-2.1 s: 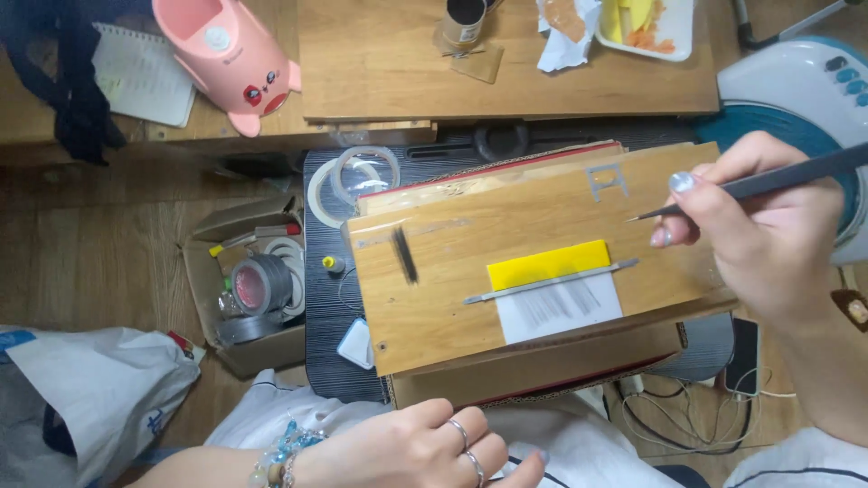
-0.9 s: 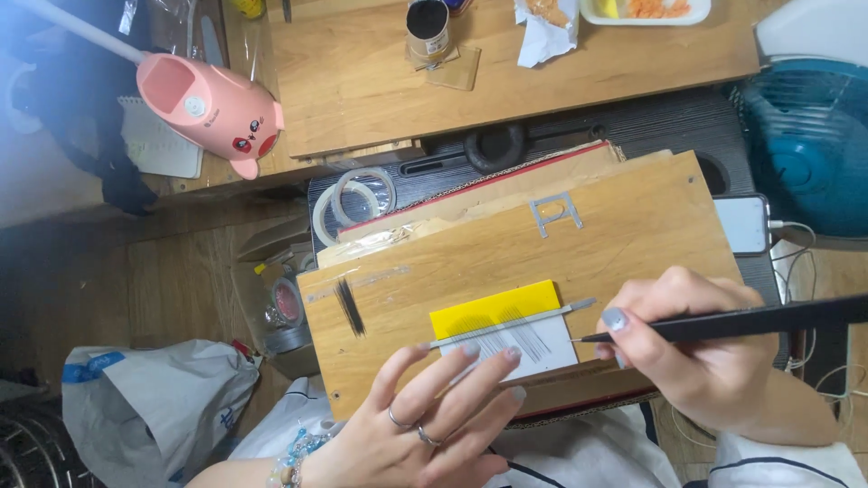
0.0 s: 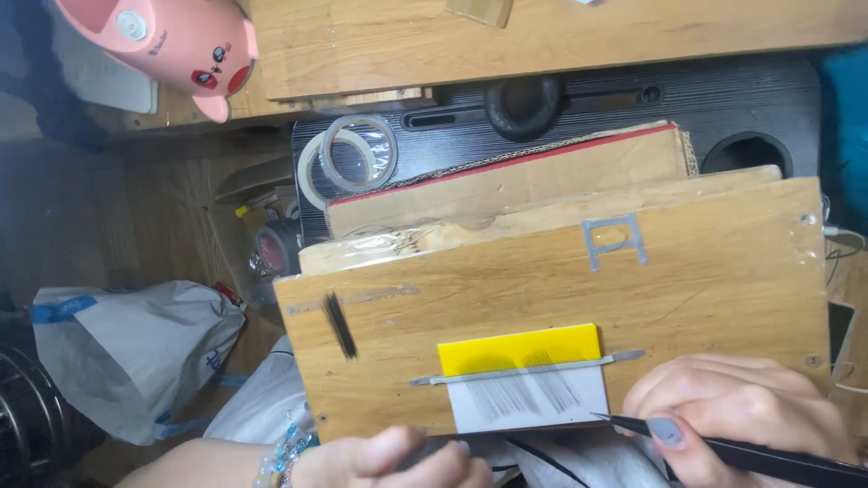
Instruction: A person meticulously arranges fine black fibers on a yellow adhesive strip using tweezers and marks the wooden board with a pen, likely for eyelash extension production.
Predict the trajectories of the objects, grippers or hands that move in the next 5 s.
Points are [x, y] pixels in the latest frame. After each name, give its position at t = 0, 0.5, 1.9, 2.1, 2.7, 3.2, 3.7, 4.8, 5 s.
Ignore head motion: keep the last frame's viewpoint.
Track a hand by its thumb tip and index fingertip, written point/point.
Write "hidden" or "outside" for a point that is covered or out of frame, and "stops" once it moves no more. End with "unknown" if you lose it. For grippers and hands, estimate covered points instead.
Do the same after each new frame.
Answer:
black tweezers: [746, 455] [634, 464] [375, 457] [369, 457] [351, 475] [359, 459] [370, 455] [487, 476] outside
left hand: [462, 459]/[471, 443] [432, 486]/[427, 483] [454, 458]/[444, 466] [454, 459]/[449, 469] [454, 458]/[451, 472] [453, 471]/[452, 482] [455, 470]/[446, 484] outside [262, 476]/[225, 410]
right hand: [654, 413]/[658, 446] [598, 435]/[581, 451] [324, 375]/[342, 381] [321, 373]/[338, 382] [304, 383]/[322, 385] [314, 374]/[332, 382] [324, 369]/[339, 377] [422, 437]/[453, 458] [412, 467]/[441, 466]

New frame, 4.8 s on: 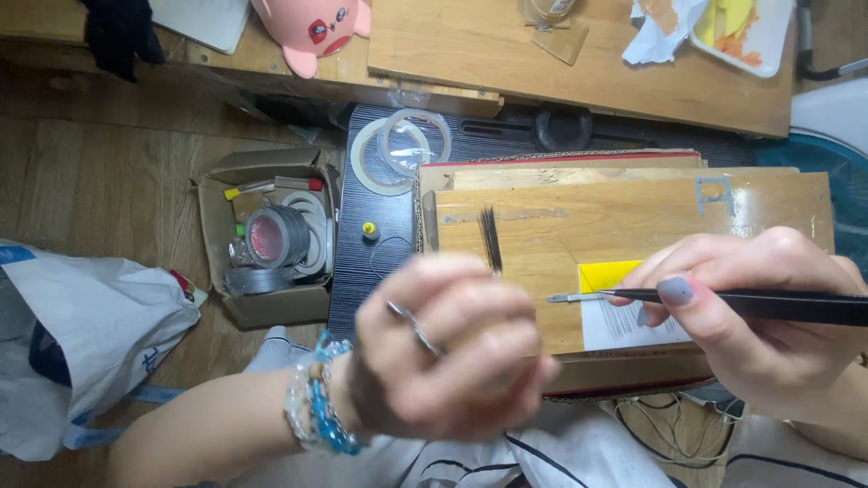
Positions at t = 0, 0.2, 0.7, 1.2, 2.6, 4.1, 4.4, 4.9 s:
black tweezers: [746, 304] [769, 322] [757, 327] [795, 333] [712, 412] [720, 396] stops
left hand: [551, 360]/[523, 347] [547, 306]/[522, 240] [544, 286]/[534, 284] [522, 251]/[515, 274] [561, 330]/[557, 321] [553, 323]/[544, 329] stops
right hand: [675, 283]/[665, 327] [685, 298]/[651, 336] [669, 307]/[648, 347] [727, 311]/[714, 342] [639, 380]/[610, 353] [633, 376]/[651, 346] stops

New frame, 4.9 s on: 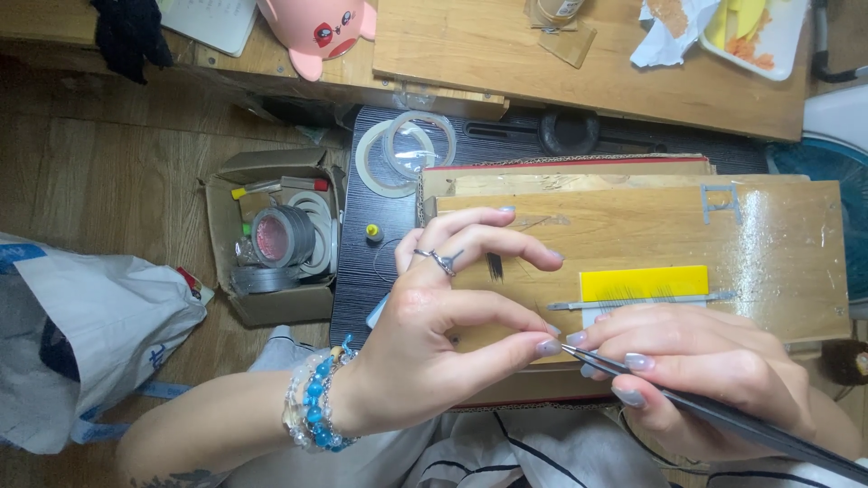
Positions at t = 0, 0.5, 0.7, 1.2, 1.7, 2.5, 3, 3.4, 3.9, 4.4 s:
black tweezers: [719, 415] [718, 409] [716, 414] [711, 419] [734, 398] outside outside outside outside outside
left hand: [550, 338]/[543, 344] [555, 344]/[548, 352] [556, 344]/[547, 356] [554, 345]/[551, 358] [560, 346]/[549, 356] [548, 315]/[532, 339] [549, 301]/[510, 307] [558, 268]/[502, 313] [549, 275]/[521, 208] [569, 258]/[544, 174]
right hand: [630, 388]/[648, 361] [648, 393]/[660, 359] [642, 400]/[652, 362] [639, 398]/[643, 365] [678, 386]/[678, 358] [801, 188]/[809, 214] [783, 186]/[799, 214] outside outside outside

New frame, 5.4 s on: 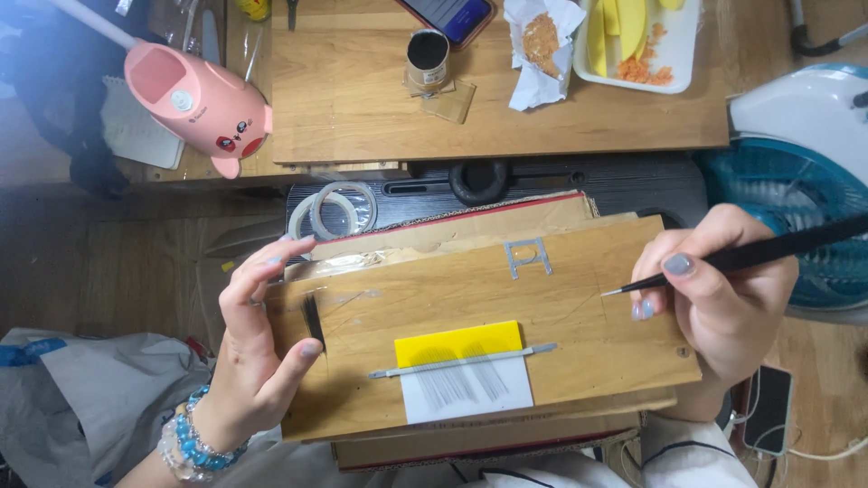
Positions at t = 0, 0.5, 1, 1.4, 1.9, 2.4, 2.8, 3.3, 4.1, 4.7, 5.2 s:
black tweezers: [746, 255] [666, 219] [645, 220] [665, 241] [679, 308] [620, 327] [586, 353] [680, 336] [640, 294] [694, 425] [650, 401]
left hand: [308, 341]/[281, 266] [312, 349]/[276, 286] [307, 390]/[273, 328] [310, 393]/[270, 330] [310, 395]/[271, 334] [313, 395]/[273, 337] [315, 395]/[276, 335] [315, 394]/[277, 333] [316, 393]/[281, 333] [321, 401]/[275, 343] [350, 464]/[304, 426]
right hand: [671, 257]/[682, 277] [572, 240]/[589, 261] [564, 230]/[579, 250] [577, 243]/[592, 264] [573, 281]/[588, 290] [532, 299]/[555, 306] [520, 303]/[545, 317] [563, 282]/[572, 297] [556, 270]/[566, 298] [591, 394]/[603, 404] [558, 380]/[567, 392]

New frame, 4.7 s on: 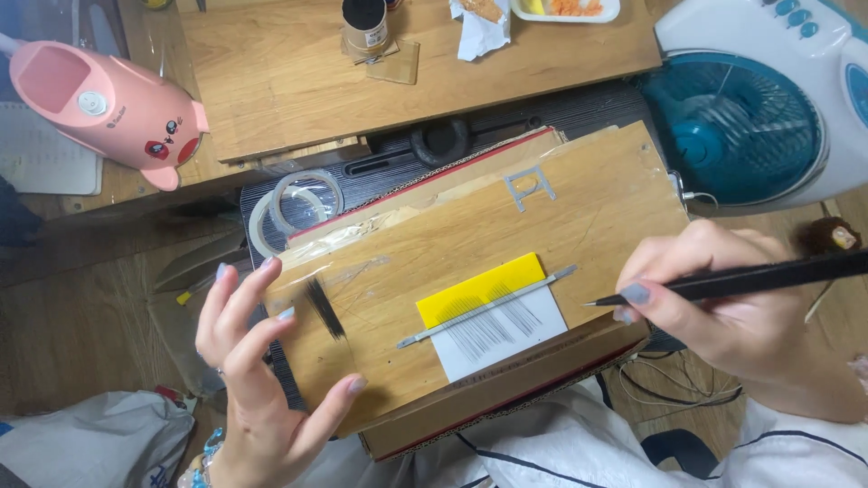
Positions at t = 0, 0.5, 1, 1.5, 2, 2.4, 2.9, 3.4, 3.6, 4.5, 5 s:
black tweezers: [739, 281] [688, 277] [677, 262] [661, 274] [665, 276] [660, 280] [663, 282] [667, 283] [670, 284] [665, 278] [678, 273]
left hand: [354, 378]/[290, 327] [400, 435]/[345, 407] [413, 434]/[422, 422] [423, 420]/[418, 403] [420, 429]/[420, 415] [427, 438]/[439, 412] [432, 408]/[438, 383] [501, 389]/[446, 384] [500, 379]/[465, 376] [516, 413]/[470, 363] [447, 446]/[456, 372]
right hand: [633, 285]/[644, 294] [594, 285]/[602, 296] [590, 276]/[603, 291] [588, 283]/[599, 287] [587, 284]/[603, 290] [585, 285]/[598, 294] [581, 287]/[593, 293] [581, 292]/[593, 293] [582, 291]/[591, 298] [595, 279]/[608, 291] [596, 281]/[613, 296]

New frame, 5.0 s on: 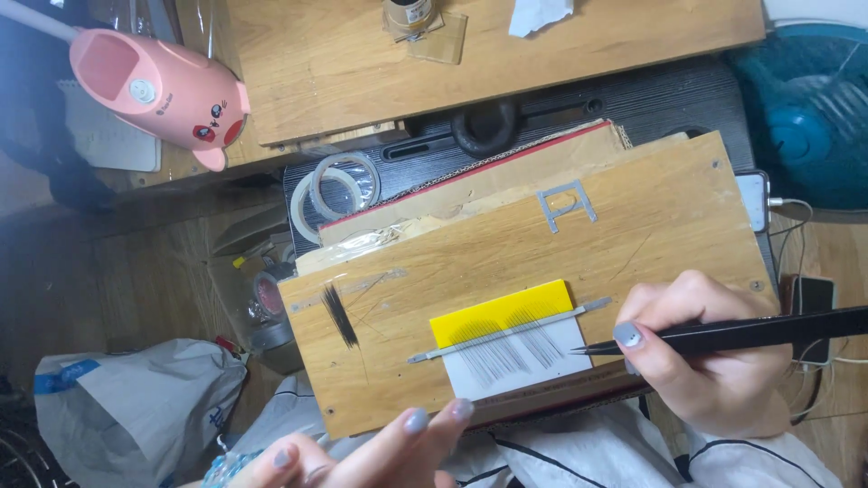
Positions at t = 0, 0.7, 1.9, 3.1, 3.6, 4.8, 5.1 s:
black tweezers: [732, 333] [686, 322] [434, 363] [372, 482] [447, 439] [745, 187] [764, 220]
left hand: [441, 482]/[460, 404] [349, 476]/[268, 331] [379, 446]/[267, 306] [377, 443]/[265, 312] [371, 450]/[263, 319] [371, 459]/[275, 315] [371, 459]/[278, 317]
right hand: [628, 327]/[647, 344] [642, 309]/[660, 311] [411, 356]/[401, 337] [336, 419]/[342, 408] [398, 410]/[412, 414] [632, 189]/[648, 217] [655, 220]/[673, 248]

